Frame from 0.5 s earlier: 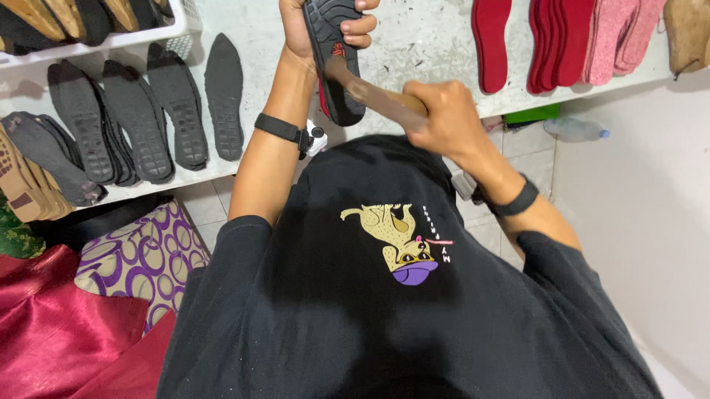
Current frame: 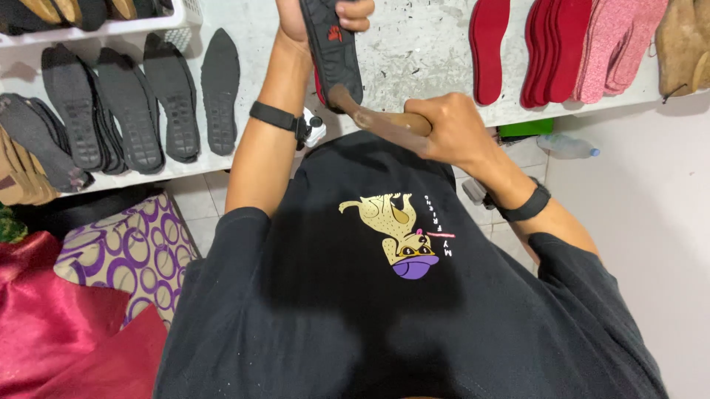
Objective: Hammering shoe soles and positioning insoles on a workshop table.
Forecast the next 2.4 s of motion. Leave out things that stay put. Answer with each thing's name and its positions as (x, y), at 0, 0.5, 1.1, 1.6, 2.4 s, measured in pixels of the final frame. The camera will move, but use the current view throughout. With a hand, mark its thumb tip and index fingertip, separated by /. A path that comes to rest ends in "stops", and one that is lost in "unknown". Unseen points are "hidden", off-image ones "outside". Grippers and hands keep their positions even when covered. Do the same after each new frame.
red shoe with black sole: (333, 42) (339, 36) (362, 55) (378, 73) (369, 61)
hammer with wooden handle: (384, 123) (425, 112) (453, 35) (469, 23) (408, 70)
left hand: outside outside outside (360, 18)/(407, 54) outside/(398, 37)
right hand: (412, 134)/(414, 123) (439, 119)/(454, 116) (445, 67)/(459, 67) (459, 47)/(473, 28) (431, 90)/(437, 90)

